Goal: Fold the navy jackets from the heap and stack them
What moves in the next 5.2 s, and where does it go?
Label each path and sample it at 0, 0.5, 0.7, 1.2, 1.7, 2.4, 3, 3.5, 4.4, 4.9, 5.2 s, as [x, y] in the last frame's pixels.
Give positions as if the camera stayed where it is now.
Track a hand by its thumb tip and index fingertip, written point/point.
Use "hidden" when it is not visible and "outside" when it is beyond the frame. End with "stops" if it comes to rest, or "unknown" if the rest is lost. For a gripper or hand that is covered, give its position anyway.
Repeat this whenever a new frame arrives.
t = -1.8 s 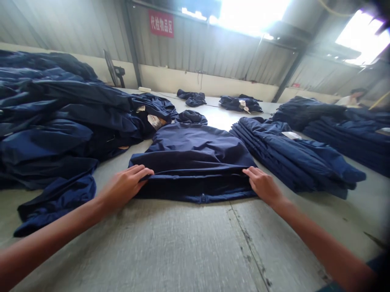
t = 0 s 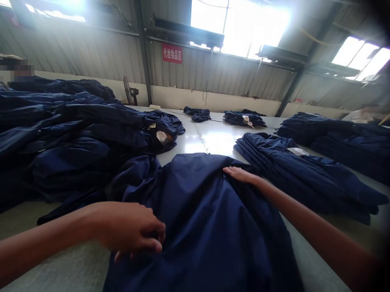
navy hooded jacket: [204, 223] [200, 221] [195, 211] [197, 207] [195, 207] [194, 197] [195, 197] [197, 193] [196, 193] [198, 190] [199, 192]
right hand: [225, 170]/[222, 171] [223, 181]/[231, 186] unknown

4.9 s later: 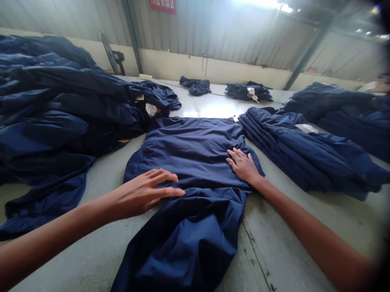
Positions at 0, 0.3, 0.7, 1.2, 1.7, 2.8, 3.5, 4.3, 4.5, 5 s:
navy hooded jacket: [194, 169] [194, 172] [195, 172] [191, 179] [190, 176] [188, 162] [181, 166] [183, 171] [183, 170] [180, 173]
left hand: [162, 193]/[183, 196] [162, 234]/[174, 247] [170, 232]/[185, 225] [150, 196]/[157, 180] [212, 162]/[215, 155] [222, 154]/[234, 141] [221, 156]/[226, 153] [224, 156]/[231, 142] [226, 153]/[235, 148] [230, 164]/[237, 153]
right hand: [228, 159]/[227, 151] [228, 159]/[228, 151] [229, 160]/[228, 152] [225, 168]/[224, 158] [240, 161]/[241, 153] [248, 159]/[239, 149] [235, 162]/[233, 156] [266, 149]/[263, 150] [260, 149]/[250, 150] [238, 160]/[240, 159]

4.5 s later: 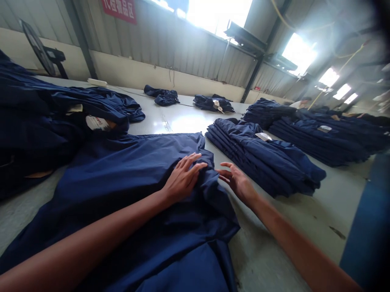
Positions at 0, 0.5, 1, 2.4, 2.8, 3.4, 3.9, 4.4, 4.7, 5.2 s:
left hand: [197, 172]/[207, 166] [204, 184]/[209, 170] [206, 181]/[208, 165] [201, 180]/[209, 167] [199, 181]/[212, 172] [199, 181]/[212, 167] [197, 183]/[211, 179] [201, 182]/[213, 176] [205, 188]/[210, 186] [204, 187]/[209, 185]
right hand: [231, 164]/[222, 165] [212, 177]/[213, 175] [242, 167]/[243, 164] [244, 165]/[240, 156] [220, 172]/[225, 159] [241, 167]/[236, 160] [216, 180]/[220, 161] [249, 167]/[241, 152] [228, 172]/[220, 159] [221, 182]/[217, 172]

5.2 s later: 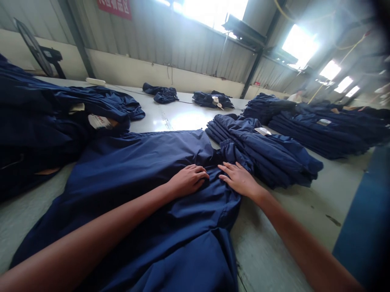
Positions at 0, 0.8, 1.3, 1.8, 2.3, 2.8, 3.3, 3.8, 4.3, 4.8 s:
navy hooded jacket: [146, 204] [169, 198] [172, 195] [165, 203] [175, 188] [173, 186] [174, 187] [174, 189] [179, 192] [177, 195]
left hand: [205, 180]/[210, 179] [200, 173]/[198, 167] [139, 193]/[146, 179] [68, 229]/[62, 201] [100, 212]/[99, 202] [95, 205]/[91, 204] [41, 184]/[40, 193] [82, 202]/[88, 193] [88, 206]/[91, 194] [80, 211]/[90, 184]
right hand: [221, 175]/[218, 166] [209, 185]/[205, 173] unknown

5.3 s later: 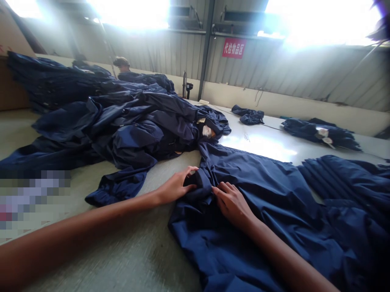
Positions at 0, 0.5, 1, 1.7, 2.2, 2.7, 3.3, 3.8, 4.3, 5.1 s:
navy hooded jacket: [265, 221] [264, 223] [264, 224] [264, 226] [268, 228] [256, 228] [232, 225] [232, 221] [228, 219] [232, 218]
left hand: [198, 186]/[200, 171] [181, 157]/[185, 144] [193, 184]/[191, 164] [198, 188]/[204, 172] [161, 170]/[170, 169] unknown
right hand: [218, 195]/[209, 189] [218, 194]/[215, 173] [218, 196]/[209, 192] [218, 195]/[208, 181] [216, 195]/[210, 177] [215, 195]/[209, 185] [281, 185]/[278, 174] [287, 178]/[289, 176] [277, 165]/[282, 163] [289, 209]/[288, 197]

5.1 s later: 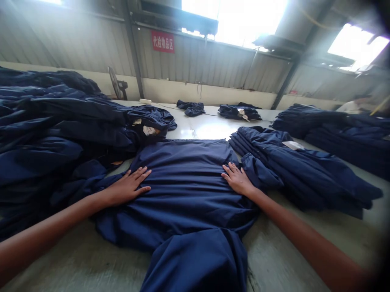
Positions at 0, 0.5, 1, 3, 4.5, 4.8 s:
navy hooded jacket: [186, 201] [183, 199] [179, 197] [177, 195] [183, 200] [178, 195]
left hand: [150, 187]/[151, 171] [217, 173]/[221, 162] [226, 185]/[231, 176] [229, 174]/[237, 173] [138, 102]/[160, 121] [126, 156]/[133, 150]
right hand: [223, 174]/[222, 166] [257, 163]/[257, 158] [263, 160]/[254, 154] [311, 62]/[304, 82] [305, 178]/[287, 182] [293, 164]/[277, 166]

